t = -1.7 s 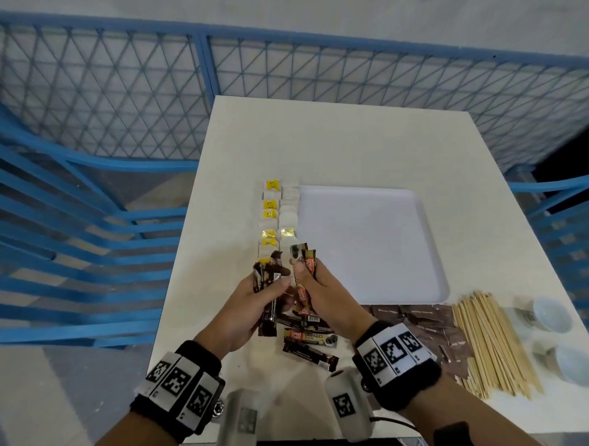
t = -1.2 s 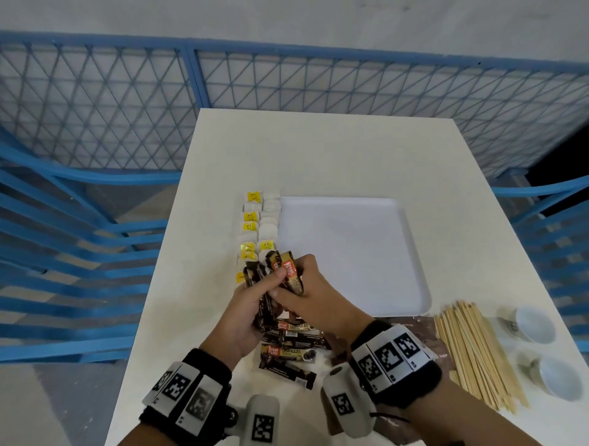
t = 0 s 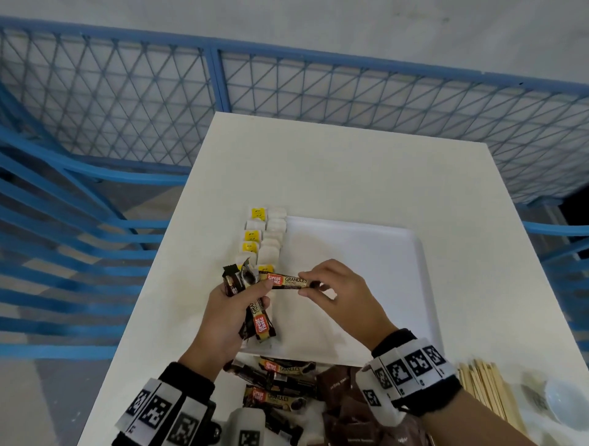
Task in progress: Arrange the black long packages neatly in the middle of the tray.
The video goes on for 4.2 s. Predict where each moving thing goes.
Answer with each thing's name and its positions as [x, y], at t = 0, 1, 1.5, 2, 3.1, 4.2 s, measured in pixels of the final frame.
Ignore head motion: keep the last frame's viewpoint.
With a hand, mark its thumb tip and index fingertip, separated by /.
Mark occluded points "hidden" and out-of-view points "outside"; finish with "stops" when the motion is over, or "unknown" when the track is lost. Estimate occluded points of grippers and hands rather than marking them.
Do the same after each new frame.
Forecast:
black coffee stick packet: [288, 280] [309, 228] [305, 223] stops
black coffee stick packet: hidden hidden hidden hidden [274, 306] [309, 239]
bunch of black stick packets: [248, 302] [234, 302] [234, 299] [235, 297] [241, 284] [229, 277]
left hand: [270, 281]/[268, 277] [251, 282]/[253, 277] [251, 279]/[253, 274] [250, 273]/[253, 272] [269, 275]/[262, 263] [251, 260]/[246, 254]
right hand: [301, 288]/[298, 276] [314, 249]/[309, 232] [314, 244]/[308, 221] [312, 243]/[300, 219] [268, 296]/[266, 263] [326, 244]/[327, 243]

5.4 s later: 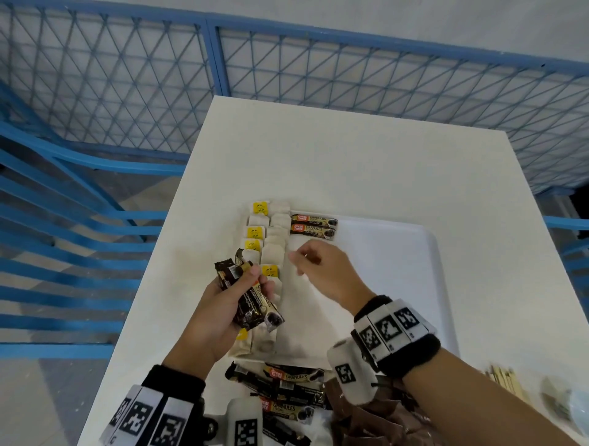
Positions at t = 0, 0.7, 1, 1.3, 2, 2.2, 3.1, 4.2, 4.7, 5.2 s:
black coffee stick packet: hidden [278, 264] [295, 256] [317, 244] [311, 241] stops
black coffee stick packet: hidden hidden hidden hidden hidden hidden [283, 270] [309, 251] stops
bunch of black stick packets: [248, 294] [225, 280] [237, 285] [232, 300] [238, 295] [247, 295] [238, 295] [233, 303] [235, 304] [245, 301]
left hand: [256, 266]/[263, 268] [245, 261]/[235, 261] [258, 263]/[254, 259] [249, 276]/[251, 273] [251, 273]/[257, 271] [257, 273]/[263, 267] [256, 273]/[261, 269] [250, 282]/[255, 279] [252, 284]/[260, 280] [260, 278]/[269, 262]
right hand: [289, 251]/[294, 259] [303, 262]/[298, 261] [320, 254]/[315, 254] [339, 247]/[335, 249] [333, 238]/[340, 244] [330, 238]/[341, 239] [306, 273]/[302, 269] [331, 248]/[334, 250] [332, 246]/[338, 247] [272, 291]/[272, 294]

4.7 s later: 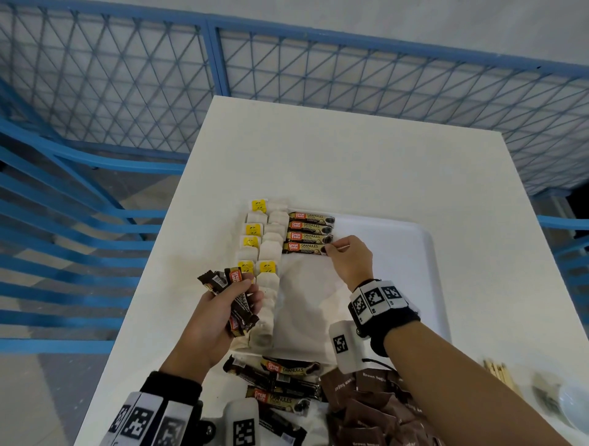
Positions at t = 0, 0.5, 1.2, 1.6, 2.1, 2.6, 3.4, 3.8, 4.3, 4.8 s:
black coffee stick packet: hidden hidden [285, 277] [293, 279] [307, 260] stops
black coffee stick packet: hidden hidden hidden hidden hidden hidden [265, 302] [278, 296] [284, 290] [305, 273]
bunch of black stick packets: [233, 298] [242, 295] [228, 288] [242, 283] [226, 315] [235, 314] [237, 319] [227, 322] [228, 310] hidden
left hand: [249, 279]/[257, 274] [257, 273]/[267, 257] [257, 274]/[257, 276] [263, 279]/[267, 278] [237, 292]/[239, 294] [237, 294]/[255, 287] [262, 304]/[262, 300] [245, 305]/[258, 296] [249, 299]/[257, 297] [234, 298]/[254, 290]
right hand: [329, 243]/[335, 245] [269, 285]/[270, 289] [306, 276]/[301, 277] [319, 271]/[313, 271] [328, 261]/[326, 261] [328, 256]/[331, 257] [286, 297]/[283, 301] [302, 297]/[303, 282] [315, 292]/[312, 288] [329, 272]/[327, 270]

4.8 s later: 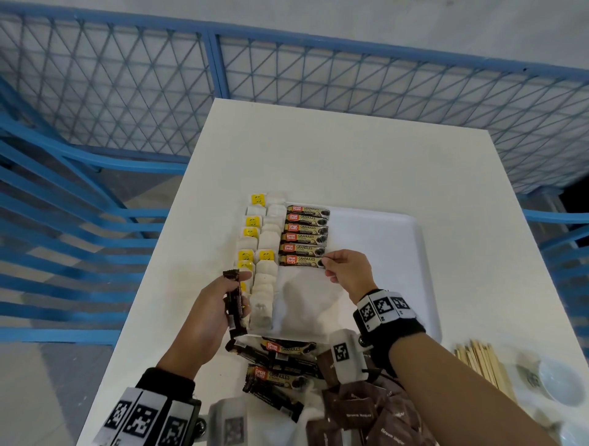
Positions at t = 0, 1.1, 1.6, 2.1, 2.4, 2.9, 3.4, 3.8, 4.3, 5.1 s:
black coffee stick packet: [234, 303] [275, 286] [304, 282] [290, 288] [293, 281] [305, 270] stops
left hand: [236, 280]/[254, 274] [253, 291]/[270, 281] [281, 295]/[282, 295] [265, 277]/[269, 276] [263, 281]/[269, 278] [235, 311]/[241, 309] [238, 341]/[244, 340] [274, 388]/[272, 359] [276, 389]/[283, 357] [252, 384]/[273, 375]
right hand: [325, 260]/[323, 258] [295, 276]/[294, 276] [284, 289]/[281, 286] [298, 301]/[295, 298] [317, 281]/[310, 284] [324, 274]/[324, 270] [319, 265]/[327, 271] [295, 315]/[297, 315] [294, 354]/[290, 345] [306, 351]/[300, 344]

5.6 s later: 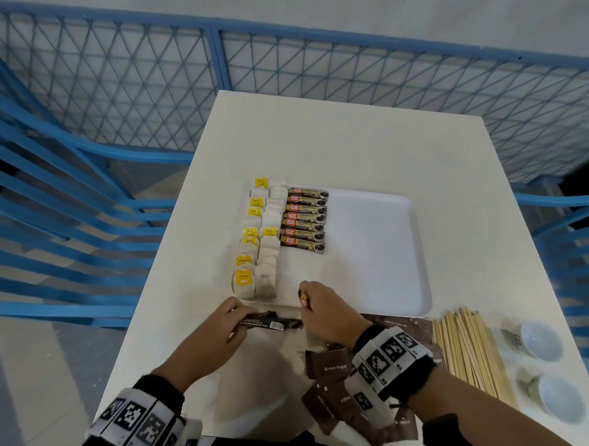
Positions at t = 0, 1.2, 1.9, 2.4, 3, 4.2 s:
bundle of black stick packets: [272, 321] [290, 279] [297, 265] [284, 272] [270, 271] [230, 281]
left hand: [250, 324]/[262, 311] [267, 273]/[281, 264] [274, 275]/[286, 274] [291, 249]/[302, 249] [280, 259]/[277, 242] [241, 257]/[246, 260]
right hand: [306, 304]/[301, 304] [300, 264]/[307, 276] [291, 265]/[287, 255] [273, 266]/[265, 263] [268, 278]/[279, 263] [328, 260]/[325, 260]

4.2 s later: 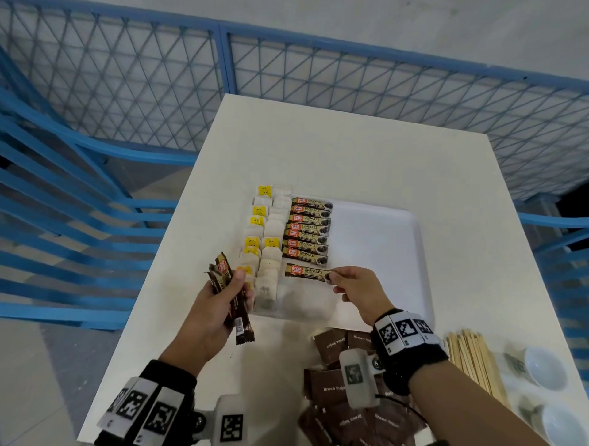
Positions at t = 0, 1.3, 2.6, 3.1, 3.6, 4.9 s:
black coffee stick packet: hidden hidden [293, 313] [273, 300] [310, 282] hidden
bundle of black stick packets: [231, 296] [238, 279] [238, 279] [238, 272] [226, 298] [255, 297]
left hand: [243, 270]/[248, 274] [246, 261]/[249, 262] [263, 286]/[255, 284] [265, 276]/[261, 265] [246, 279]/[249, 289] [275, 290]/[279, 273]
right hand: [331, 275]/[327, 275] [259, 302]/[270, 297] [308, 287]/[305, 285] [275, 322]/[284, 312] [333, 283]/[325, 279] [270, 289]/[273, 287]

